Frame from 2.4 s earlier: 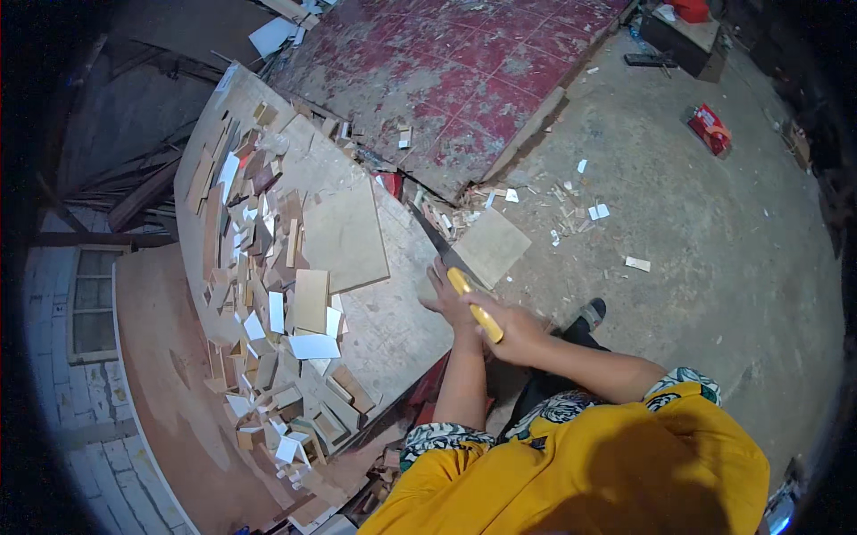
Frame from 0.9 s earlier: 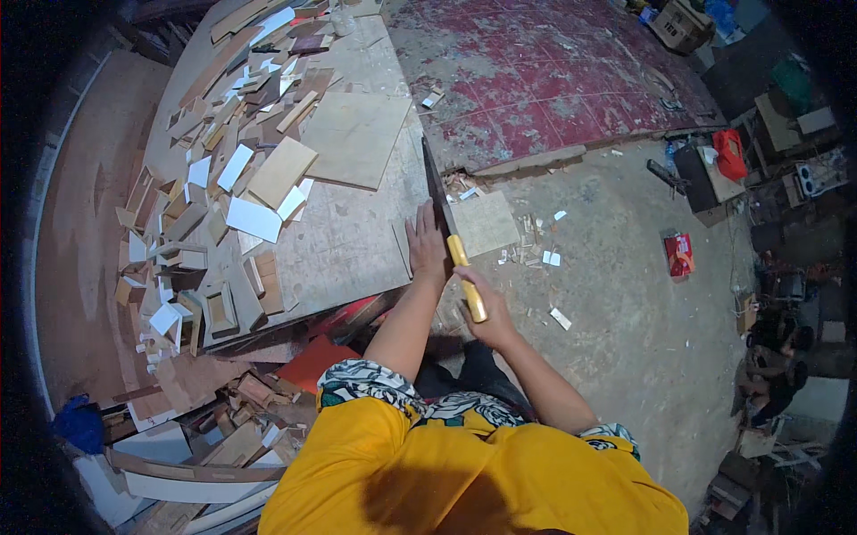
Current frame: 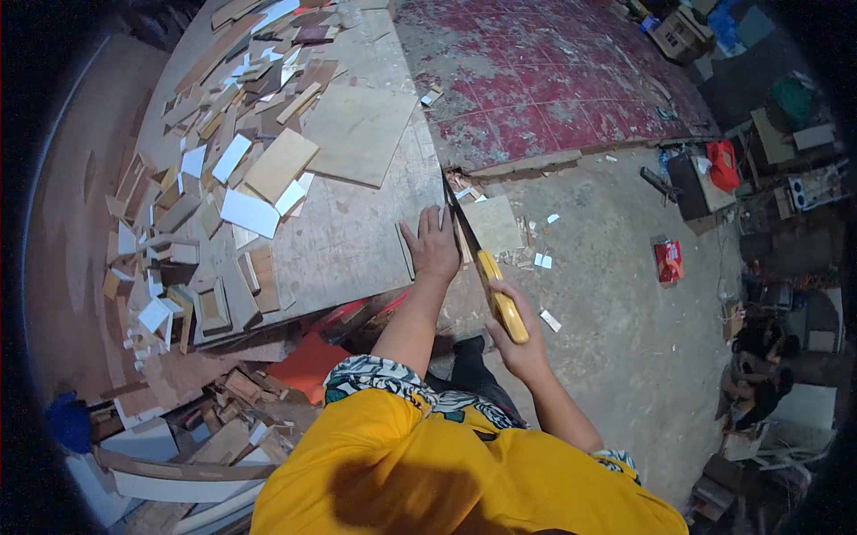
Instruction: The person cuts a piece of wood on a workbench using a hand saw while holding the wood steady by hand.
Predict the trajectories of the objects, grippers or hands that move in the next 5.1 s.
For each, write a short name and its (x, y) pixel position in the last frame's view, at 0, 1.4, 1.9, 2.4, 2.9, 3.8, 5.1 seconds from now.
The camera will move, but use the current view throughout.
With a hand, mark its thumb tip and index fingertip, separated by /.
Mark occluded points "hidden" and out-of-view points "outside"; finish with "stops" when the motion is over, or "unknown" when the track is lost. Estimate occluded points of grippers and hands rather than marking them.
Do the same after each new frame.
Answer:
hand saw with yellow handle: (479, 253) (483, 264) (478, 249) (495, 272) (481, 298) (460, 305) (477, 301)
left hand: (448, 233)/(443, 209) (450, 232)/(447, 211) (452, 235)/(449, 210) (452, 230)/(448, 208) (447, 237)/(443, 214) (431, 241)/(429, 212) (430, 237)/(425, 210)
right hand: (491, 319)/(495, 281) (494, 335)/(499, 298) (495, 321)/(495, 282) (507, 350)/(513, 312) (492, 375)/(495, 343) (463, 388)/(466, 357) (476, 383)/(482, 351)

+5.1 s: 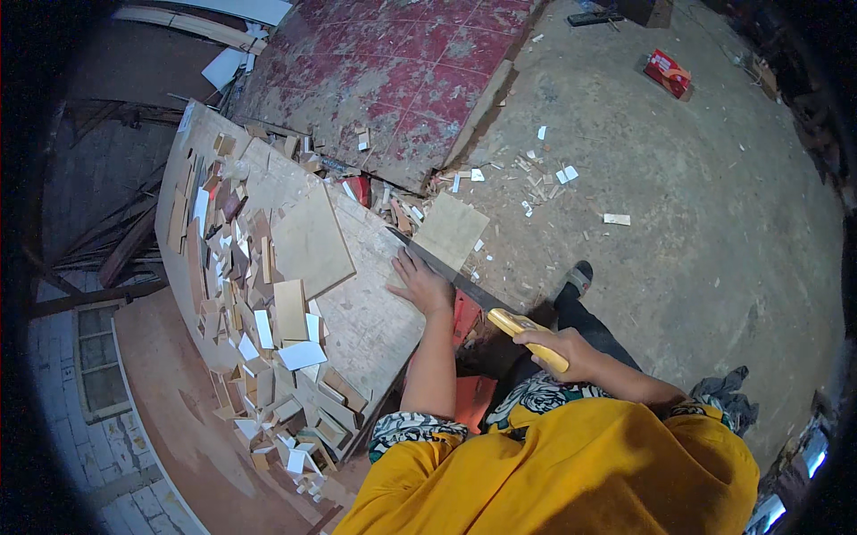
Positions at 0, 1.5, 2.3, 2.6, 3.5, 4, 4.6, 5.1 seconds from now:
hand saw with yellow handle: (482, 300) (449, 276) (459, 291) (461, 317) (475, 294) (476, 294) (474, 294) (462, 288)
right hand: (535, 366)/(514, 341) (501, 335)/(480, 308) (509, 351)/(486, 326) (524, 387)/(490, 358) (527, 350)/(505, 329) (531, 362)/(508, 339) (518, 350)/(497, 327) (507, 344)/(486, 318)

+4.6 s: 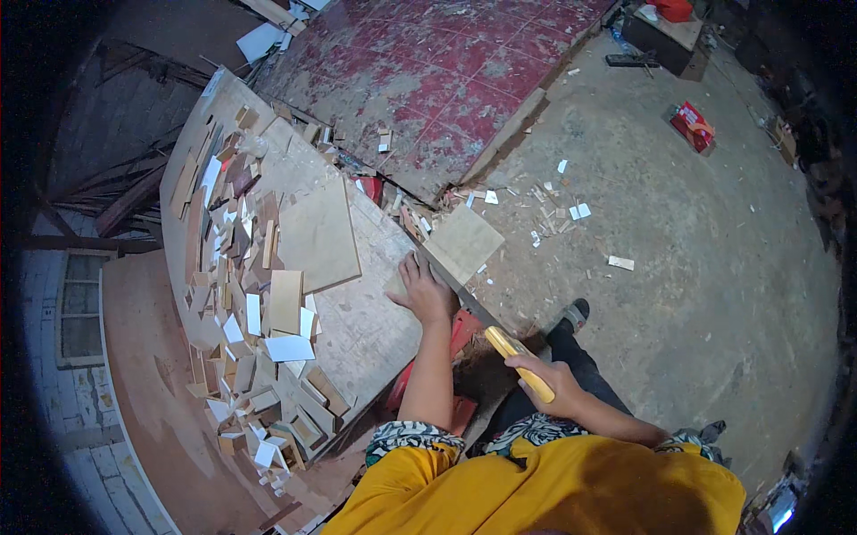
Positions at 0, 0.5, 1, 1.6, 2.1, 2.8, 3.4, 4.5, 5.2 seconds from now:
hand saw with yellow handle: (482, 318) (473, 310) (447, 285) (453, 305) (486, 313) (480, 312) (485, 314) (482, 314) (461, 299)
left hand: (432, 274)/(423, 254) (433, 272)/(420, 251) (433, 265)/(420, 246) (434, 261)/(422, 243) (436, 270)/(423, 249) (432, 273)/(420, 252) (431, 276)/(414, 255) (424, 281)/(403, 260) (422, 284)/(406, 263)
right hand: (517, 380)/(502, 355) (508, 373)/(493, 344) (494, 347)/(477, 315) (508, 368)/(487, 336) (529, 372)/(512, 351) (524, 377)/(506, 355) (526, 380)/(511, 355) (529, 377)/(508, 354) (510, 366)/(488, 341)

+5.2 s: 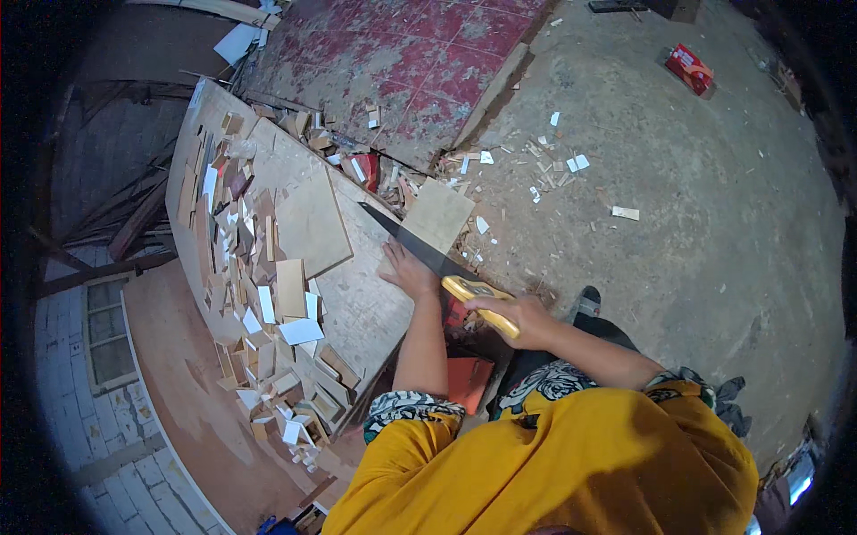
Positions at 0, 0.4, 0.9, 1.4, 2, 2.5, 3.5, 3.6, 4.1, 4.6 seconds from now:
hand saw with yellow handle: (443, 269) (431, 257) (439, 257) (450, 271) (458, 278) (456, 275) (452, 269) (456, 267) (445, 263) (438, 257)
left hand: (414, 255)/(398, 237) (422, 250)/(400, 233) (429, 247)/(408, 229) (430, 249)/(407, 229) (433, 252)/(407, 233) (426, 252)/(402, 232) (416, 236)/(384, 222) (411, 237)/(385, 219) (413, 234)/(388, 219) (401, 226)/(377, 213)
right hand: (499, 329)/(472, 307) (485, 311)/(463, 287) (483, 309)/(468, 276) (497, 326)/(478, 294) (507, 338)/(482, 301) (508, 332)/(482, 299) (505, 326)/(479, 296) (506, 320)/(484, 289) (495, 314)/(471, 281) (491, 313)/(467, 280)

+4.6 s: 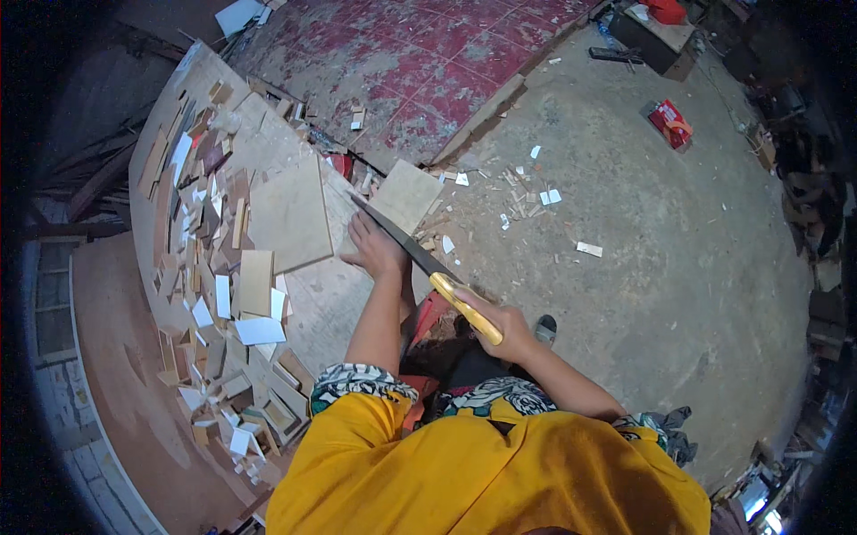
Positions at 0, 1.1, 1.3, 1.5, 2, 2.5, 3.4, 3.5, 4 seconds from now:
hand saw with yellow handle: (431, 267) (456, 315) (453, 316) (452, 320) (452, 322) (459, 328) stops
left hand: (384, 232)/(361, 215) (417, 270)/(382, 236) (426, 285)/(382, 238) (433, 289)/(383, 241) (424, 285)/(386, 249) stops
right hand: (477, 330)/(460, 294) (492, 371)/(484, 340) (489, 371)/(481, 340) (489, 375)/(482, 346) (491, 376)/(480, 349) (500, 389)/(486, 358) (494, 385)/(490, 360) (493, 385)/(487, 364) (493, 377)/(485, 358)

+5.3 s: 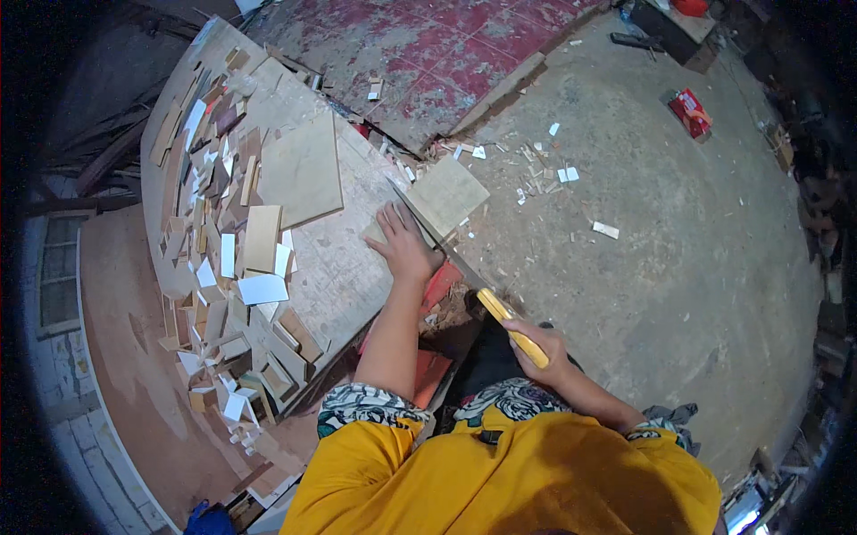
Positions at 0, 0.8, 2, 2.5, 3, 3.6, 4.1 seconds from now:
hand saw with yellow handle: (475, 282) (430, 235) (489, 250) (467, 274) (437, 244) stops
right hand: (506, 342)/(499, 319) (473, 300)/(460, 275) (525, 319)/(517, 294) (503, 339)/(492, 315) (479, 316)/(464, 287) (479, 307)/(462, 285) (482, 310)/(466, 286)

